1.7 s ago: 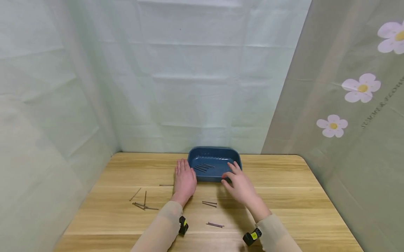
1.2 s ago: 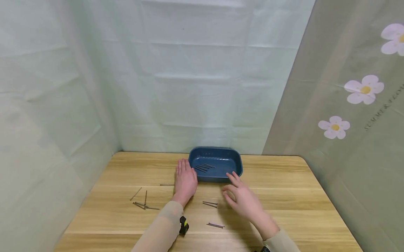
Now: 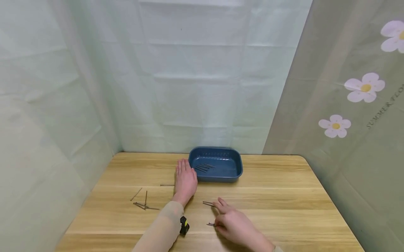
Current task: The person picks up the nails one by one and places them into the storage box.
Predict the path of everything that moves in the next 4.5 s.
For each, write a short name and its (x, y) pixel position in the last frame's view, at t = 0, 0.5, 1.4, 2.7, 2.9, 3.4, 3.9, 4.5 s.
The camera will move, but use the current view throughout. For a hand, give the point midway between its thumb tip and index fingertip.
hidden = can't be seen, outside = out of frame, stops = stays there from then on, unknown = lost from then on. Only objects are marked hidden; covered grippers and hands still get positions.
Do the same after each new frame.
dark metal nail: (213, 225) (213, 228) (213, 229) (216, 221) (217, 217) (221, 200) (222, 183) (218, 168)
right hand: (211, 229) (211, 229) (212, 228) (215, 222) (216, 217) (220, 202) (220, 186) (215, 172)

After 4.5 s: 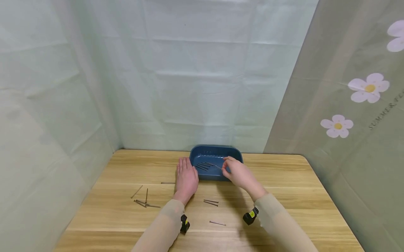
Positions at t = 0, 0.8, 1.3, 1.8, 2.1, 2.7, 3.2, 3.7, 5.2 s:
right hand: (216, 171) (212, 167) (214, 165) (212, 166) (212, 166) (212, 165) (207, 164) (210, 166) (219, 197)

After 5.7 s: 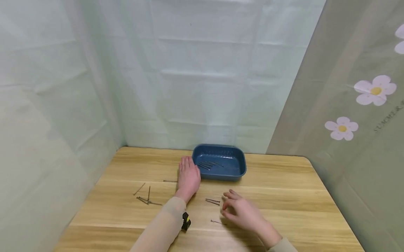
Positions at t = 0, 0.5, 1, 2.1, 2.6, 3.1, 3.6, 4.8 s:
dark metal nail: (218, 223) (218, 223) (217, 222) (217, 222) (217, 222) (218, 223) (219, 222) (222, 215)
right hand: (217, 213) (214, 220) (214, 224) (217, 225) (218, 225) (218, 226) (219, 226) (223, 219)

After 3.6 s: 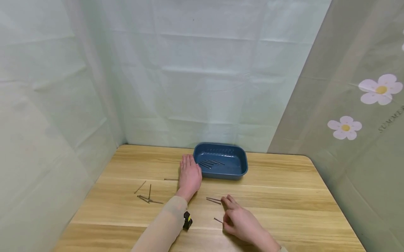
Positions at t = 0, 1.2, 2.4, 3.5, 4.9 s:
dark metal nail: (220, 221) (223, 214) (229, 177) (220, 164) (216, 170)
right hand: (221, 225) (225, 218) (226, 182) (217, 169) (214, 171)

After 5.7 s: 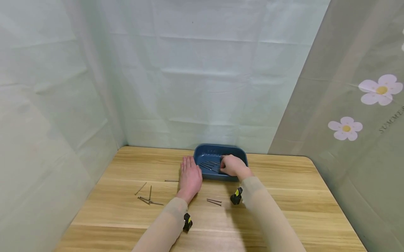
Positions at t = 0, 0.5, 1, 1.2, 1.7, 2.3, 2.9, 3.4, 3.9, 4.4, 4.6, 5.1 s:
right hand: (214, 171) (214, 170) (214, 171) (214, 171) (217, 177) (217, 198) (214, 208) stops

